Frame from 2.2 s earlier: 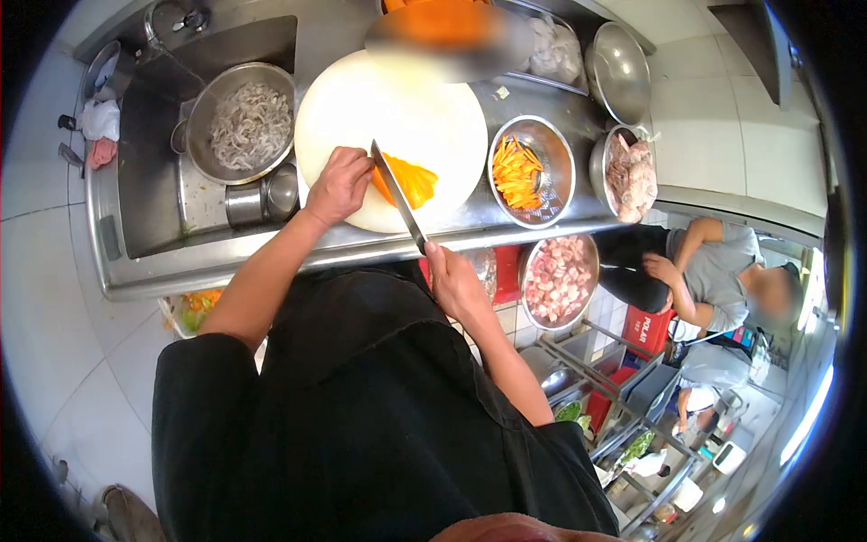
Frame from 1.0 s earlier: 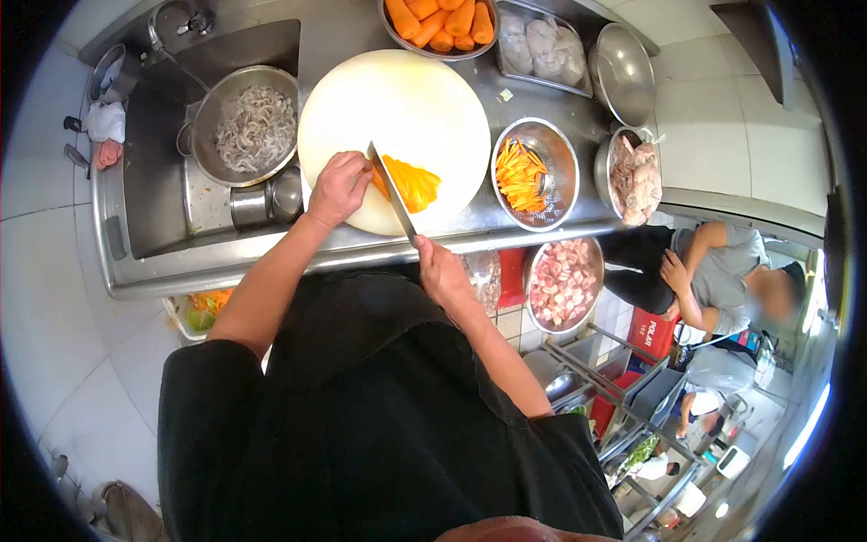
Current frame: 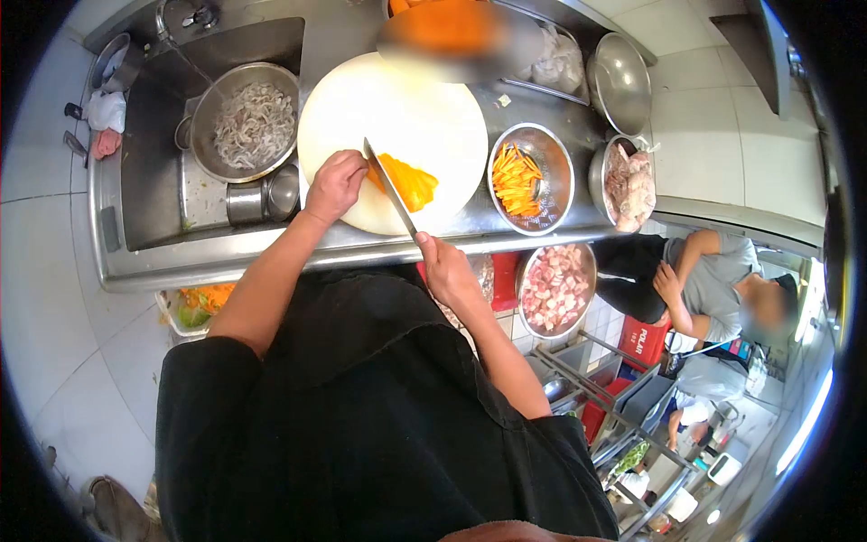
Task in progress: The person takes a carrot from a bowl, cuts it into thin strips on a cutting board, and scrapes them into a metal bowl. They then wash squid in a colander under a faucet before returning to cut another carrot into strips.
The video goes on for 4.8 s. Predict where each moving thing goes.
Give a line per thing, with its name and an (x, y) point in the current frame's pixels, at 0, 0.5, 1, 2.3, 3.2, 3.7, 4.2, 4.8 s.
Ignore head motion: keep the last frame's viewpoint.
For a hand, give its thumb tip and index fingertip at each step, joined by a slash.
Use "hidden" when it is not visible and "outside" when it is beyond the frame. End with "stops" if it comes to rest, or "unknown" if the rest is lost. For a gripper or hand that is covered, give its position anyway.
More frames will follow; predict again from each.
cleaver with wooden handle: (393, 195) (393, 200) (400, 197) (402, 205) (399, 201) (400, 201) (405, 207) (410, 214)
carrot end piece: (374, 178) (371, 175) (376, 172) (381, 175) (349, 196) hidden hidden hidden
left hand: (364, 170)/(364, 167) (363, 170)/(364, 167) (365, 169)/(365, 167) (375, 170)/(376, 165) (347, 201)/(340, 194) (198, 333)/(191, 333) (219, 159)/(219, 162) (253, 134)/(247, 106)
right hand: (424, 233)/(422, 247) (421, 235)/(421, 247) (432, 236)/(430, 251) (428, 250)/(422, 266) (427, 236)/(420, 268) (428, 232)/(427, 281) (428, 242)/(421, 282) (415, 243)/(405, 282)

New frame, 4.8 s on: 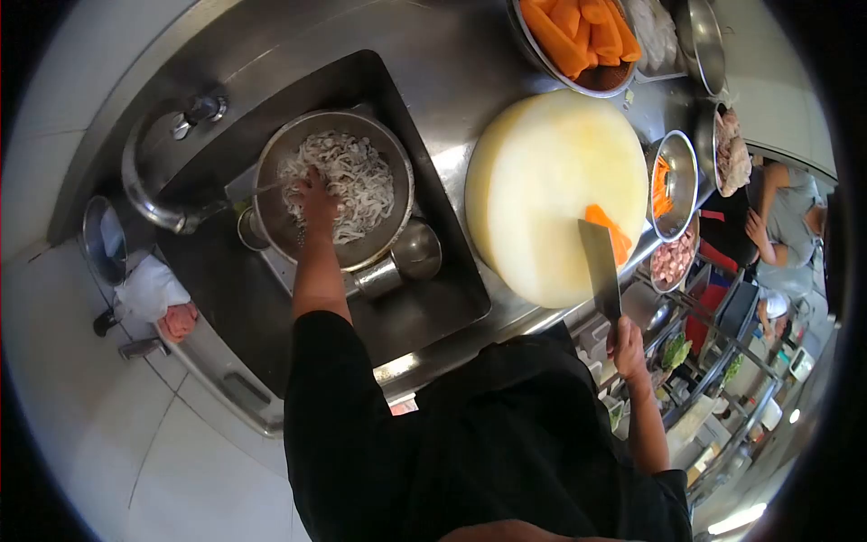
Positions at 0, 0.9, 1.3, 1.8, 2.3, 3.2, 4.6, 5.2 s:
cleaver with wooden handle: (601, 274) (604, 270) (604, 268) (605, 267) (604, 266) (604, 265) (563, 240) (563, 240)
steel colander of squid: (335, 190) (335, 190) (335, 190) (335, 190) (335, 190) (335, 190) (334, 224) (343, 255)
left hand: (338, 196)/(311, 167) (317, 179)/(306, 175) (308, 178)/(299, 169) (302, 178)/(294, 158) (237, 152)/(244, 160) (184, 129)/(173, 121) (323, 294)/(321, 286) (340, 350)/(340, 335)
right hand: (624, 314)/(612, 340) (620, 315)/(606, 331) (623, 312)/(610, 336) (622, 312)/(610, 339) (622, 312)/(608, 333) (620, 309)/(607, 332) (537, 321)/(540, 298) (434, 282)/(429, 270)

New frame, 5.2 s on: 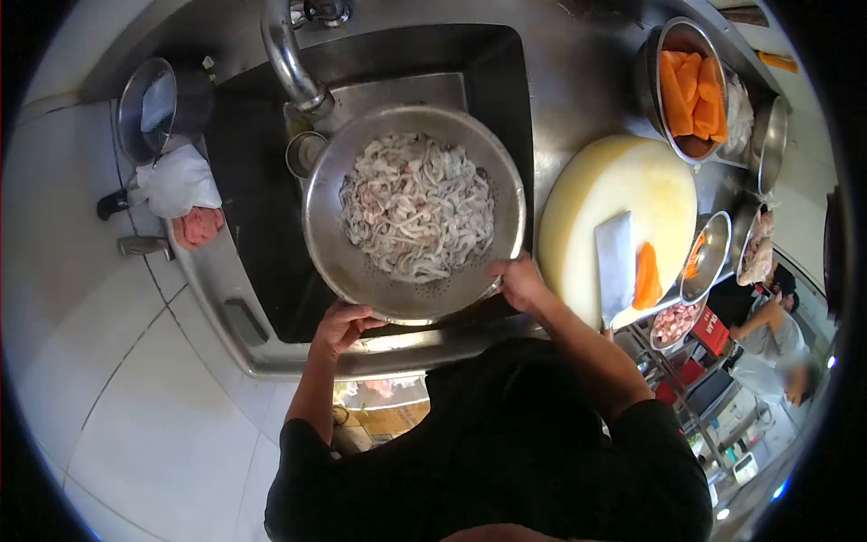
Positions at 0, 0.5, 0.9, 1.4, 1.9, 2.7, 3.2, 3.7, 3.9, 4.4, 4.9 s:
steel colander of squid: (413, 214) (408, 188) (407, 191) (400, 182) (396, 187) (399, 184) (422, 202) (419, 210) (419, 210) (392, 176) (392, 176)
left hand: (367, 309)/(371, 293) (377, 235)/(384, 231) (355, 221)/(367, 217) (290, 212)/(308, 205) (318, 204)/(314, 196) (289, 38)/(300, 41) outside/(302, 1) outside outside/(297, 3) (323, 225)/(347, 211) unknown
right hand: (486, 270)/(483, 256) (500, 261)/(496, 247) (501, 256)/(499, 247) (472, 236)/(466, 222) (453, 225)/(460, 225) (463, 220)/(475, 212) (470, 287)/(475, 254) (518, 326)/(514, 297) (521, 320)/(516, 293) (497, 281)/(501, 261) (445, 234)/(442, 229)

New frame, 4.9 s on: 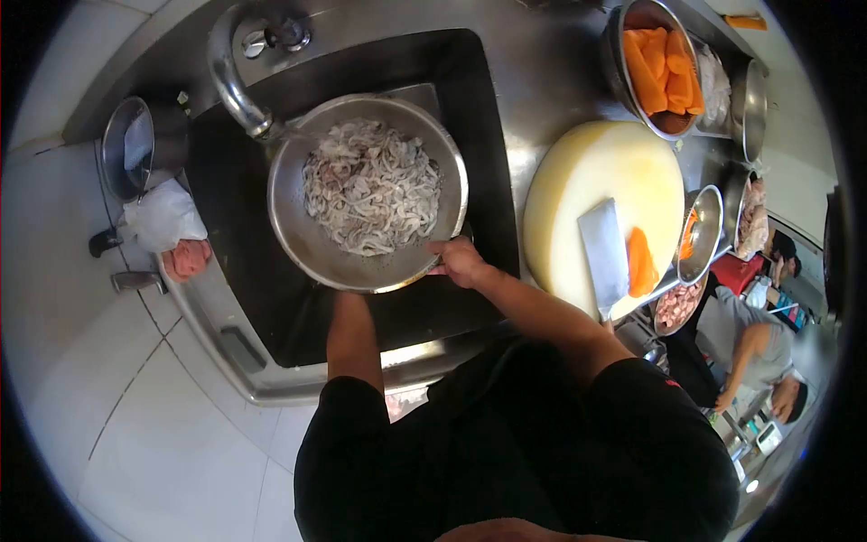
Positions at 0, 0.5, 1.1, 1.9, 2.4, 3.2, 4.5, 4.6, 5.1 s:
steel colander of squid: (368, 192) (370, 175) (367, 182) (371, 179) (368, 189) (369, 185) stops

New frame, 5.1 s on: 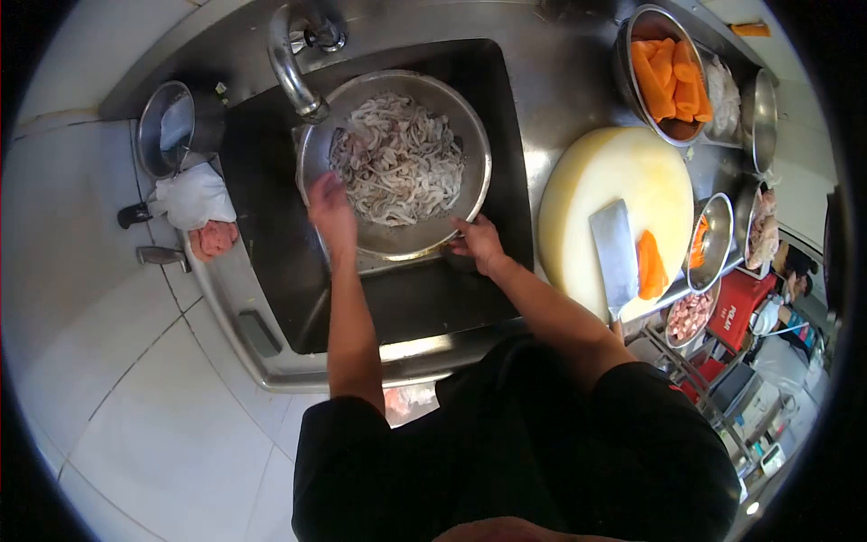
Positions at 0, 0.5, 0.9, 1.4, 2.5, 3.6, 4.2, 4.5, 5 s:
left hand: (338, 182)/(327, 172) (373, 131)/(363, 113) (380, 153)/(375, 131) (380, 154)/(367, 138) (302, 93)/(308, 91) (288, 131)/(292, 127) (430, 409)/(422, 388) (460, 394)/(454, 379) (451, 351)/(448, 340)
right hand: (451, 220)/(454, 217) (467, 227)/(474, 208) (392, 141)/(382, 112) (391, 148)/(394, 133) (385, 160)/(384, 154) (615, 382)/(598, 366) (583, 322)/(577, 325) (589, 325)/(575, 323) (603, 327)/(604, 320)

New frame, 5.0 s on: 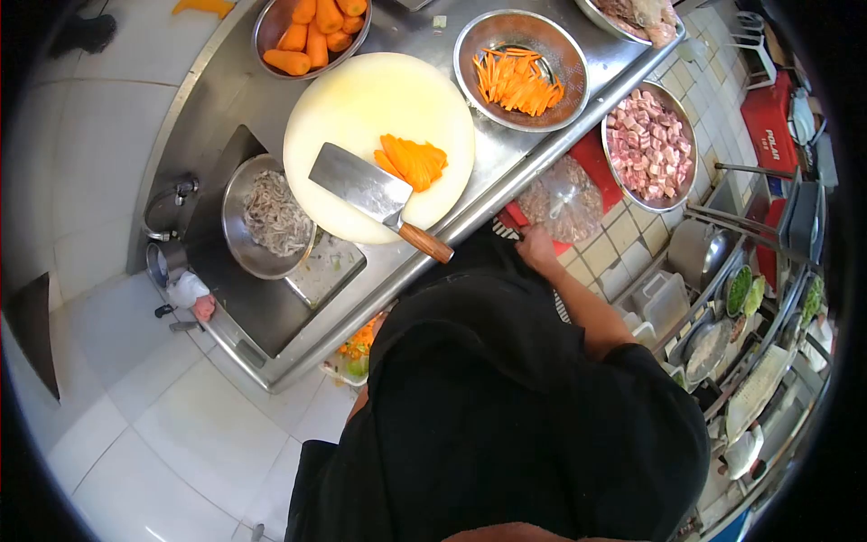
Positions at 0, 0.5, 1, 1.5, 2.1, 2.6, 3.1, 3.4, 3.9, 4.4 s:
cleaver with wooden handle: (370, 191) (368, 189) (348, 197) (424, 75) (412, 89) stops
left hand: (398, 334)/(398, 326) (383, 337)/(385, 337) (381, 349)/(380, 346) (355, 239)/(352, 216) (371, 159)/(379, 148) (374, 165)/(396, 145) (384, 176)/(403, 153) (429, 196)/(431, 143) (424, 188)/(406, 148) (347, 245)/(351, 237)
right hand: (516, 243)/(520, 235) (430, 261)/(443, 241) (428, 267)/(432, 250) (490, 151)/(496, 136) (480, 151)/(483, 119) (449, 183)/(438, 146) (447, 185)/(434, 146) (445, 178)/(435, 145) (441, 184)/(436, 158) (442, 185)/(439, 156)

